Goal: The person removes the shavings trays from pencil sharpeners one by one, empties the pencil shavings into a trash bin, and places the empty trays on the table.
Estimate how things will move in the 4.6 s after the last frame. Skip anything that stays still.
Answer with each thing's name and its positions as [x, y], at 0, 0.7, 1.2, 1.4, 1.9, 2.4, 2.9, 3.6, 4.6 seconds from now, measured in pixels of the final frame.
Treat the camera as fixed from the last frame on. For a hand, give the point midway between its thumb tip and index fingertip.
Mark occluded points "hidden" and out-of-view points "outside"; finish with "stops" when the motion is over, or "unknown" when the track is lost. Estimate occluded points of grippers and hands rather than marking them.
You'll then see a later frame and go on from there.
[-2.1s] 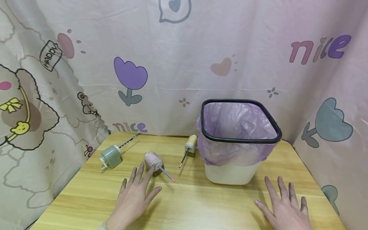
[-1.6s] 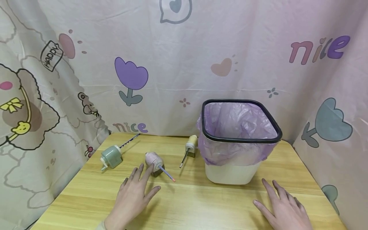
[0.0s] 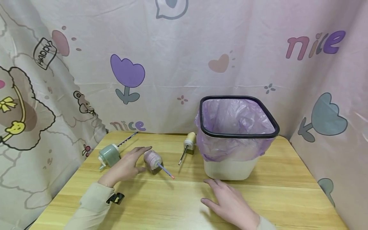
pink pencil sharpener with blue pencil: [152, 160] [152, 160] [152, 160] [153, 161] [153, 162] [153, 164] [153, 167] [156, 174] [171, 174]
clear plastic shavings tray: [156, 170] [156, 170] [156, 170] [156, 170] [156, 171] [157, 173] [158, 175] [163, 182] [180, 185]
left hand: [144, 159] [144, 159] [144, 159] [145, 160] [147, 161] [149, 165] [149, 169] [153, 177] [168, 177]
right hand: [200, 192] [190, 190] [186, 188] [185, 187] [184, 188] [185, 188] [188, 189] [194, 191] [198, 185]

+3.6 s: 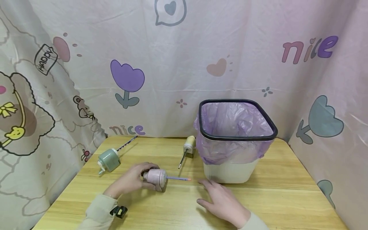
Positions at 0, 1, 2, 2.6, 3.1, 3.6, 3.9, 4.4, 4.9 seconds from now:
pink pencil sharpener with blue pencil: [156, 178] [171, 176] [186, 178] [191, 183] stops
clear plastic shavings tray: [163, 186] [180, 187] [196, 190] [200, 194] stops
left hand: [153, 181] [169, 180] [183, 182] [188, 187] stops
right hand: [194, 194] [198, 188] [196, 189] stops

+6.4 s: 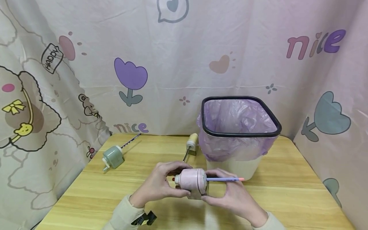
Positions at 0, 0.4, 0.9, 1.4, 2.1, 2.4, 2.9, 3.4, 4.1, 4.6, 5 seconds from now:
pink pencil sharpener with blue pencil: [193, 180] [193, 181] [193, 180] [193, 180] [193, 180] [192, 180] [188, 179] [182, 176] [178, 177] [174, 178] [170, 179]
clear plastic shavings tray: [202, 191] [202, 191] [202, 190] [202, 191] [202, 190] [203, 189] [203, 186] [203, 182] [208, 179] [212, 176] [216, 175]
left hand: [188, 183] [188, 184] [188, 183] [188, 183] [187, 183] [186, 183] [183, 181] [177, 178] [173, 179] [168, 180] [165, 183]
right hand: [198, 188] [198, 188] [198, 188] [198, 188] [198, 188] [198, 188] [200, 187] [203, 184] [208, 181] [215, 178] [218, 177]

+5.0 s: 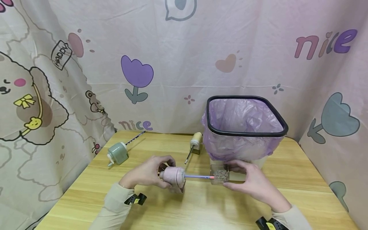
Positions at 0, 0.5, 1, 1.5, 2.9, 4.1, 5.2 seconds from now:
pink pencil sharpener with blue pencil: [174, 177] [172, 177] [170, 182] [170, 183] [170, 188] stops
clear plastic shavings tray: [220, 174] [222, 174] [223, 174] [223, 174] [229, 173] [263, 149] [274, 120]
left hand: [169, 180] [167, 181] [164, 185] [164, 187] [171, 170] [190, 123] [207, 119]
right hand: [222, 176] [225, 175] [226, 175] [225, 176] [231, 175] [269, 151] [281, 118]

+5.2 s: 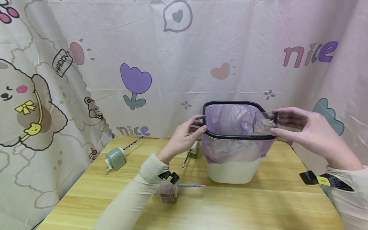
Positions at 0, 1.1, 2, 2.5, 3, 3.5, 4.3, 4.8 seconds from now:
clear plastic shavings tray: [265, 123] [259, 116] [253, 114] stops
right hand: [272, 121] [260, 113] [252, 113] stops

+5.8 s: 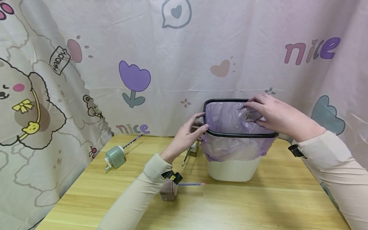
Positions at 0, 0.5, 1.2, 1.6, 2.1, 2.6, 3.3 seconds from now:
clear plastic shavings tray: [250, 114] [248, 114] [244, 114] [241, 114] [242, 114] [247, 115] [253, 115]
right hand: [249, 114] [247, 114] [241, 110] [242, 113] [242, 113] [245, 113] [253, 116]

